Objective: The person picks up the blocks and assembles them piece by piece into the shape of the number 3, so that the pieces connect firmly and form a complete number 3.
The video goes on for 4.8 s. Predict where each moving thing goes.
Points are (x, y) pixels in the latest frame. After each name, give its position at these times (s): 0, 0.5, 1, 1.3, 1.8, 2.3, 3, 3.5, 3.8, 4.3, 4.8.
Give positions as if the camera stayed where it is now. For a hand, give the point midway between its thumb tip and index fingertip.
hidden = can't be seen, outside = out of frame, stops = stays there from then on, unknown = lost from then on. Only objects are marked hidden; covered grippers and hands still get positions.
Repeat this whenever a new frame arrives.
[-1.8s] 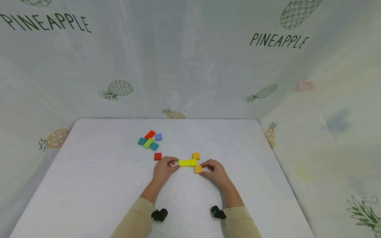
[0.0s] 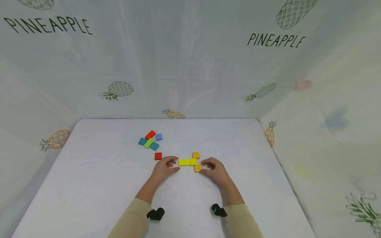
red square block: (158, 156) (158, 156) (158, 156) (158, 156) (157, 156) (157, 156) (163, 155) (175, 158) (181, 160) (190, 165) (195, 169)
left hand: (179, 165) (167, 162) (153, 161) (147, 161) (143, 162) (143, 163) (150, 161) (162, 163) (169, 164) (176, 163) (179, 163)
right hand: (201, 169) (186, 163) (167, 160) (159, 159) (156, 159) (156, 158) (161, 158) (173, 161) (180, 163) (189, 168) (195, 172)

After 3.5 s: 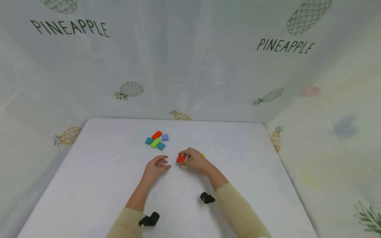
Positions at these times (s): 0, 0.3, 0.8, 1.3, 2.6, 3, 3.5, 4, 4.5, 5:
red square block: (181, 159) (187, 161) (196, 166) (201, 170) (202, 179) stops
left hand: (169, 163) (175, 165) (182, 164) (185, 163) stops
right hand: (179, 162) (186, 163) (195, 169) (200, 173) (202, 181) stops

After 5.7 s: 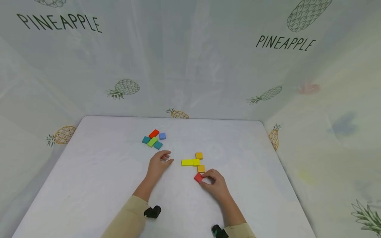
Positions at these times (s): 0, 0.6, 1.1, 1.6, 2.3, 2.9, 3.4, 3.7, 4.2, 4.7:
light green rectangular block: (152, 141) (152, 141) (153, 142) (153, 141) (154, 142) (159, 150) (171, 159) (177, 163) (185, 173) (188, 179)
left hand: (172, 158) (153, 148) (150, 147) (149, 147) (149, 148) (155, 155) (166, 163) (172, 169) (181, 177) (184, 183)

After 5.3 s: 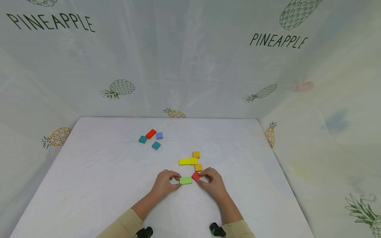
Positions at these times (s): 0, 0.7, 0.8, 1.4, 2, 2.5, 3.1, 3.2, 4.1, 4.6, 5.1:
teal square block: (156, 145) (156, 145) (156, 145) (156, 145) (156, 145) (156, 145) (157, 145) (157, 145) (159, 149) (164, 155) (170, 161)
left hand: (182, 184) (182, 184) (182, 184) (174, 174) (158, 154) (156, 148) (155, 148) (155, 148) (159, 151) (164, 157) (171, 164)

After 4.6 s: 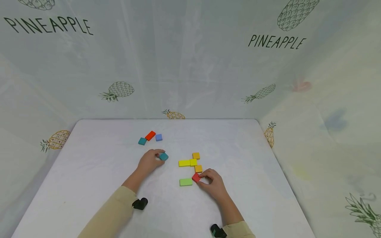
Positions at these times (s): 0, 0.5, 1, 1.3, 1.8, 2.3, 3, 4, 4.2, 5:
teal square block: (164, 157) (170, 163) (174, 171) (174, 176) (175, 182) stops
left hand: (164, 159) (171, 166) (175, 174) (175, 180) (176, 186) (176, 187) (177, 187) (177, 187) (176, 186) (151, 161)

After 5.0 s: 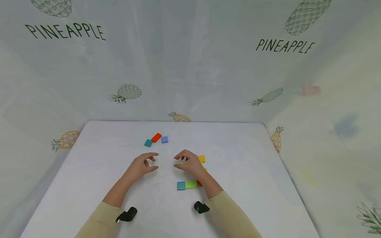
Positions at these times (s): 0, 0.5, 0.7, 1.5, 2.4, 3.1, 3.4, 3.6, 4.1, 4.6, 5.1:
teal square block: (148, 143) (148, 143) (148, 143) (147, 143) (149, 143) (164, 143) (172, 143) (178, 144) (188, 145) (195, 145) (197, 147)
left hand: (157, 163) (145, 156) (143, 155) (140, 157) (141, 156) (154, 156) (161, 156) (165, 157) (176, 159) (184, 162) (186, 167)
right hand: (174, 163) (158, 154) (154, 152) (149, 145) (149, 145) (164, 145) (172, 145) (178, 145) (188, 146) (196, 147) (199, 150)

